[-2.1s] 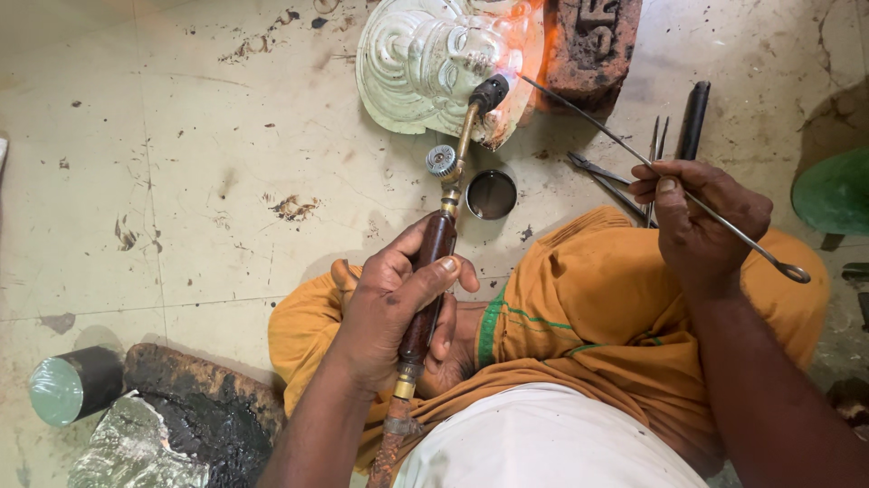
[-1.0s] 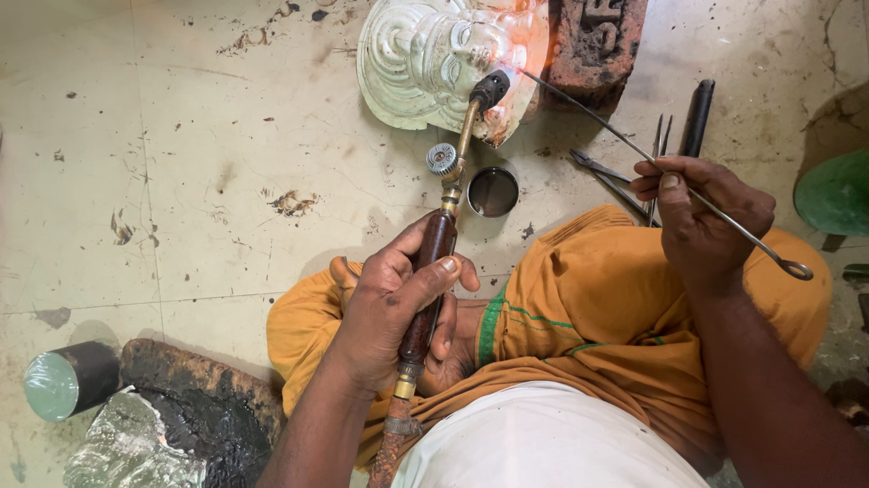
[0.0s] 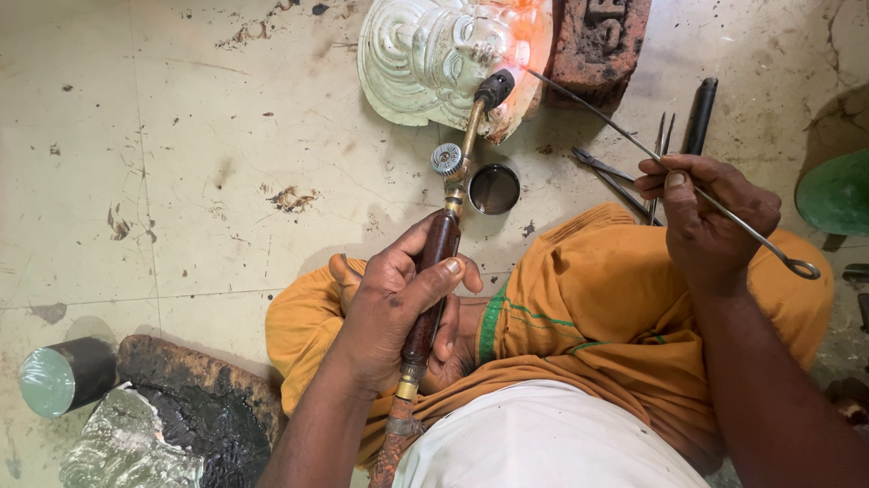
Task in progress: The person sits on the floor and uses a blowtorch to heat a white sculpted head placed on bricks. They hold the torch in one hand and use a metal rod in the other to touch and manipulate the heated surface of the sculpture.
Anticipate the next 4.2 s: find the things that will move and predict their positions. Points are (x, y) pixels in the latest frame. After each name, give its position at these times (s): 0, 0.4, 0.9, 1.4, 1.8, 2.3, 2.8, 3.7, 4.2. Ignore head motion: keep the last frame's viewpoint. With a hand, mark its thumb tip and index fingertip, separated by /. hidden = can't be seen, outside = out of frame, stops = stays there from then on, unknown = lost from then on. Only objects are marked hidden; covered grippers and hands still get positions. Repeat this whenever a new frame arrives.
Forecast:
brass blowtorch with brown handle: (444, 230) (444, 231) (416, 217) (437, 220) (439, 225) stops
left hand: (457, 263)/(465, 221) (457, 262)/(465, 220) (432, 242)/(435, 208) (451, 249)/(460, 206) (453, 254)/(462, 213) stops

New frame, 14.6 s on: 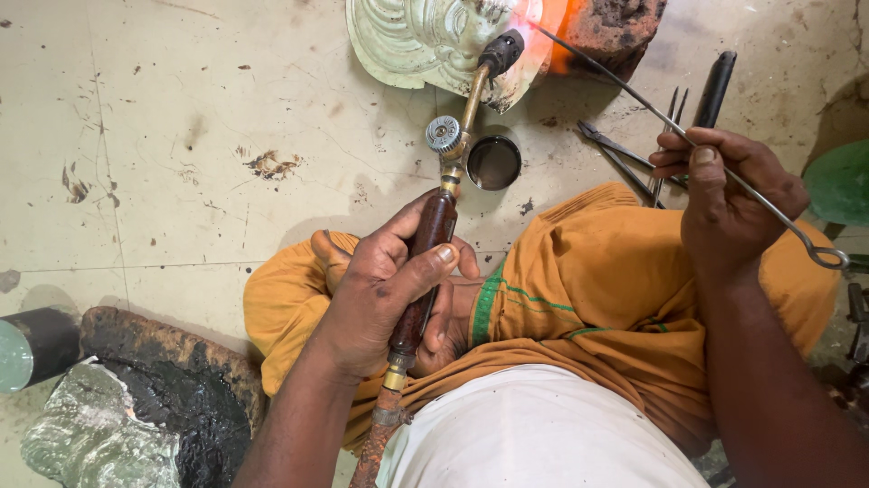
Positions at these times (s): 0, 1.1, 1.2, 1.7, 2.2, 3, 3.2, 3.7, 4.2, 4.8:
brass blowtorch with brown handle: (439, 211) (440, 211) (440, 211) (403, 210) (447, 231) (451, 224) stops
thin metal rod with looped end: (695, 145) (696, 147) (700, 147) (715, 121) (703, 113) (699, 121) stops
left hand: (447, 250)/(459, 205) (450, 248)/(463, 204) (451, 249)/(464, 205) (422, 245)/(422, 197) (468, 272)/(472, 235) (469, 264)/(474, 219) (470, 265)/(475, 220) (467, 265)/(469, 211) (468, 263)/(473, 219) (468, 260)/(477, 224)
right hand: (705, 142)/(693, 131) (707, 143)/(692, 132) (712, 143)/(698, 132) (754, 132)/(735, 129) (728, 109)/(709, 119) (720, 114)/(700, 120) stops

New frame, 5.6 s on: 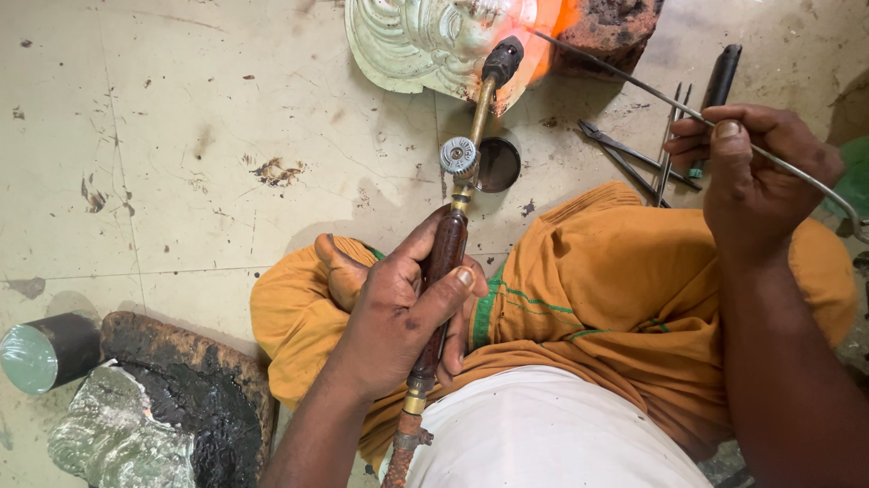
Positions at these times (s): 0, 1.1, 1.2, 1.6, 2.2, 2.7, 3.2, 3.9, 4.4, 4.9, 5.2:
left hand: (469, 270)/(476, 225) (466, 271)/(478, 236) (468, 269)/(481, 243) (468, 270)/(480, 248) (469, 270)/(481, 260) (468, 269)/(478, 234) (468, 269)/(478, 256) (467, 268)/(481, 248) (467, 268)/(478, 255) (464, 270)/(479, 249) (465, 269)/(477, 259)

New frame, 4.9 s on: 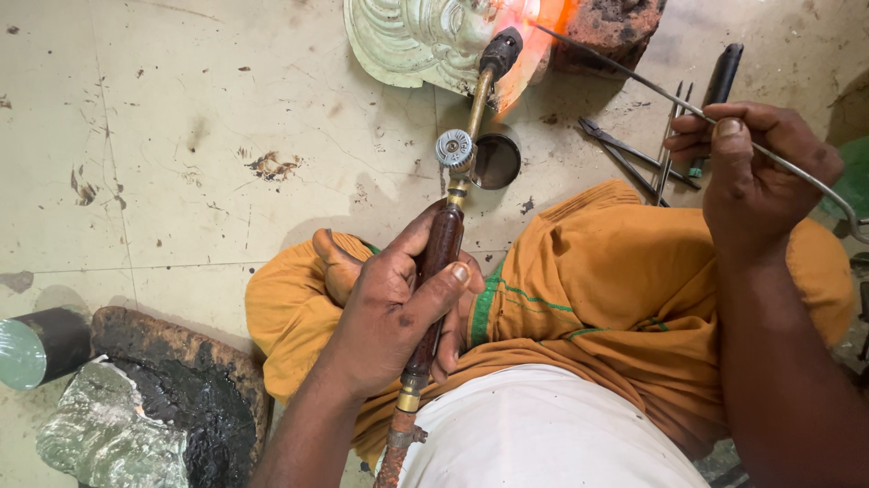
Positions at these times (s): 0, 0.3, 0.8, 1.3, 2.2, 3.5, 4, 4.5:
brass blowtorch with brown handle: (448, 224) (447, 223) (448, 224) (447, 224) (445, 221) (446, 223) (444, 222) (416, 213)
left hand: (464, 267)/(479, 246) (464, 267)/(477, 257) (462, 267)/(475, 233) (466, 267)/(478, 241) (462, 265)/(470, 219) (463, 266)/(475, 240) (457, 269)/(462, 215) (429, 260)/(435, 204)

